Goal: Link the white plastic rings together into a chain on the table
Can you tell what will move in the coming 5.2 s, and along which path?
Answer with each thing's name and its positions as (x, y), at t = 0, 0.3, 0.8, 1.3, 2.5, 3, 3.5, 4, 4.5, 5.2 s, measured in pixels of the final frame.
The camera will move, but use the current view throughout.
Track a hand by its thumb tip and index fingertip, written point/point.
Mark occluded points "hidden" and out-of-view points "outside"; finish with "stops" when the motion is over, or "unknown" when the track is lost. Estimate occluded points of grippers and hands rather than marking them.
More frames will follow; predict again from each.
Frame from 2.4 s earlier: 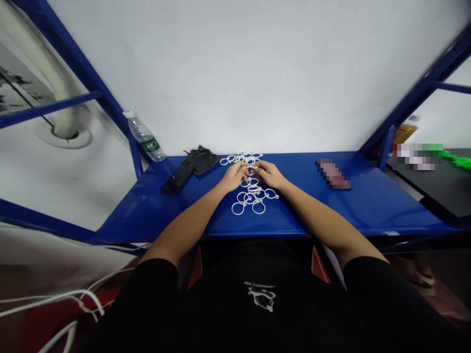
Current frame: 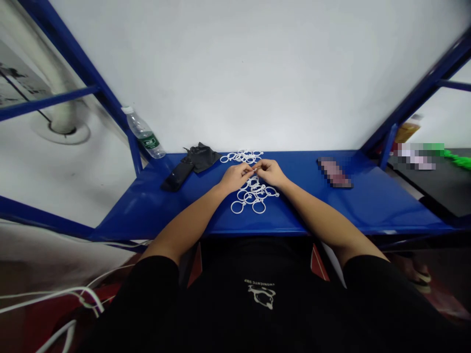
white plastic ring: hidden hidden (253, 165) (252, 165) (254, 174) (255, 172) (260, 179) hidden hidden hidden
white plastic ring: hidden hidden hidden hidden hidden hidden (243, 172) (251, 178) (252, 176) (254, 174)
left hand: (252, 173)/(251, 173) (251, 173)/(252, 172) (256, 179)/(255, 182) (249, 174)/(251, 170) (251, 171)/(247, 176) (250, 168)/(250, 169) (246, 176)/(239, 177) (249, 176)/(247, 178) stops
right hand: (255, 171)/(252, 171) (258, 170)/(249, 163) (258, 170)/(253, 161) (255, 166)/(250, 159) (252, 170)/(253, 169) (260, 169)/(253, 167) (259, 170)/(253, 170) (255, 177)/(249, 177) (252, 173)/(253, 175) (256, 172)/(255, 175)

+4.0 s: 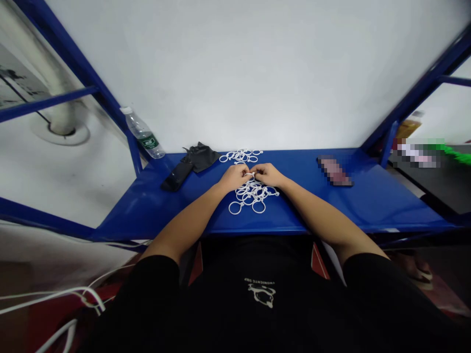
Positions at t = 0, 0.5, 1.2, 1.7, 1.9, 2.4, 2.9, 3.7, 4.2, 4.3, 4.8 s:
white plastic ring: hidden hidden (240, 164) (240, 164) (240, 164) (250, 168) (252, 172) (256, 182) hidden hidden hidden
white plastic ring: hidden hidden hidden hidden hidden hidden hidden (252, 160) (248, 166) (249, 169) (251, 175)
left hand: (249, 176)/(247, 177) (251, 174)/(248, 178) (252, 171)/(247, 179) (249, 166)/(249, 168) (242, 170)/(241, 166) (246, 172)/(248, 173) (248, 171)/(249, 170) (248, 177)/(253, 176) (246, 169)/(250, 164) (247, 170)/(249, 170) (250, 171)/(246, 178)
right hand: (255, 176)/(249, 177) (252, 172)/(253, 174) (256, 171)/(255, 174) (260, 169)/(254, 171) (256, 165)/(254, 172) (254, 165)/(253, 164) (253, 169)/(249, 166) (255, 169)/(248, 159) (251, 167)/(247, 166) (249, 168)/(247, 168) (253, 171)/(249, 172)

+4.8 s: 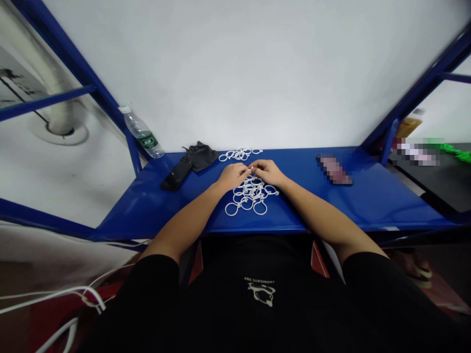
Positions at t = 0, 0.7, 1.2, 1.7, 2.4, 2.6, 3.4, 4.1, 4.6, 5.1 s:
white plastic ring: (256, 152) (257, 152) (260, 153) (263, 154) (257, 167) (254, 169) (244, 173) hidden hidden hidden
white plastic ring: hidden hidden hidden (247, 163) (247, 163) (247, 163) (247, 163) (247, 166) (248, 176) (249, 171)
left hand: (250, 170)/(246, 177) (255, 176)/(250, 179) (254, 174)/(251, 177) (253, 175)/(250, 178) (250, 170)/(254, 163) (249, 166)/(252, 162) (240, 166)/(243, 165) (245, 168)/(247, 167) stops
right hand: (252, 170)/(249, 171) (255, 160)/(252, 151) (240, 163)/(242, 153) (258, 164)/(257, 154) (261, 170)/(260, 163) (258, 175)/(256, 170) (253, 182)/(240, 183) (251, 171)/(246, 169) (251, 175)/(245, 175) (252, 168)/(247, 168)

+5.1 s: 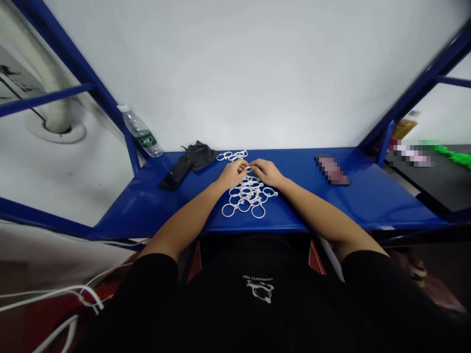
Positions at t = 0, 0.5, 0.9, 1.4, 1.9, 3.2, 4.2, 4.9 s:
white plastic ring: hidden hidden hidden (236, 160) (236, 161) (247, 164) (264, 166) (250, 166)
left hand: (245, 170)/(248, 167) (247, 169)/(247, 169) (249, 170)/(248, 171) (252, 173)/(251, 173) (238, 169)/(238, 167) (248, 170)/(246, 172) (244, 166)/(245, 164) (246, 162)/(244, 166)
right hand: (251, 167)/(246, 168) (252, 170)/(248, 171) (252, 170)/(250, 173) (257, 169)/(253, 174) (251, 171)/(245, 167) (253, 162)/(249, 160) (264, 162)/(257, 163) (254, 164)/(250, 159)

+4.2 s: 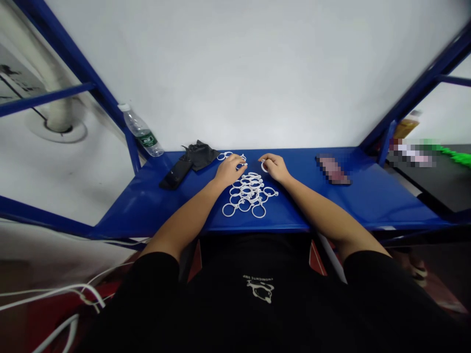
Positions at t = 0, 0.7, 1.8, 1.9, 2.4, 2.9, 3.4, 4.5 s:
white plastic ring: (265, 166) (250, 166) (251, 170) (251, 170) (252, 174) hidden hidden hidden
white plastic ring: hidden hidden (241, 160) (241, 160) (241, 161) (250, 172) (251, 174) (245, 178)
left hand: (245, 166)/(246, 163) (246, 161)/(244, 166) (237, 165)/(242, 162) (238, 168)/(241, 165) (244, 166)/(241, 165) (249, 168)/(247, 174) (250, 170)/(248, 176) (246, 166)/(242, 163)
right hand: (265, 161)/(258, 163) (254, 164)/(250, 159) (258, 168)/(249, 168) (256, 168)/(248, 167) (255, 167)/(248, 163) (254, 168)/(248, 167) (254, 171)/(252, 170) (255, 167)/(249, 167)

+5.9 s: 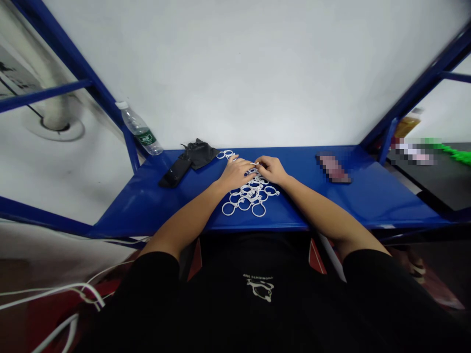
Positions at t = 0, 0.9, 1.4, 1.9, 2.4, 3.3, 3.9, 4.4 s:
white plastic ring: hidden (231, 158) (238, 165) (252, 168) (253, 170) (254, 173) hidden hidden
white plastic ring: (222, 155) (222, 155) (222, 155) (222, 155) (222, 155) (229, 154) (240, 163) (246, 165)
left hand: (254, 173)/(257, 169) (241, 162)/(240, 159) (240, 168)/(238, 170) (255, 172)/(257, 165) (254, 174)/(257, 170) (238, 165)/(237, 160) (240, 167)/(241, 164) (247, 167)/(247, 167)
right hand: (257, 166)/(254, 166) (260, 165)/(251, 165) (255, 165)/(251, 165) (255, 163)/(251, 164) (260, 165)/(253, 167) (256, 169)/(249, 170) (256, 167)/(249, 166) (253, 168)/(246, 160)

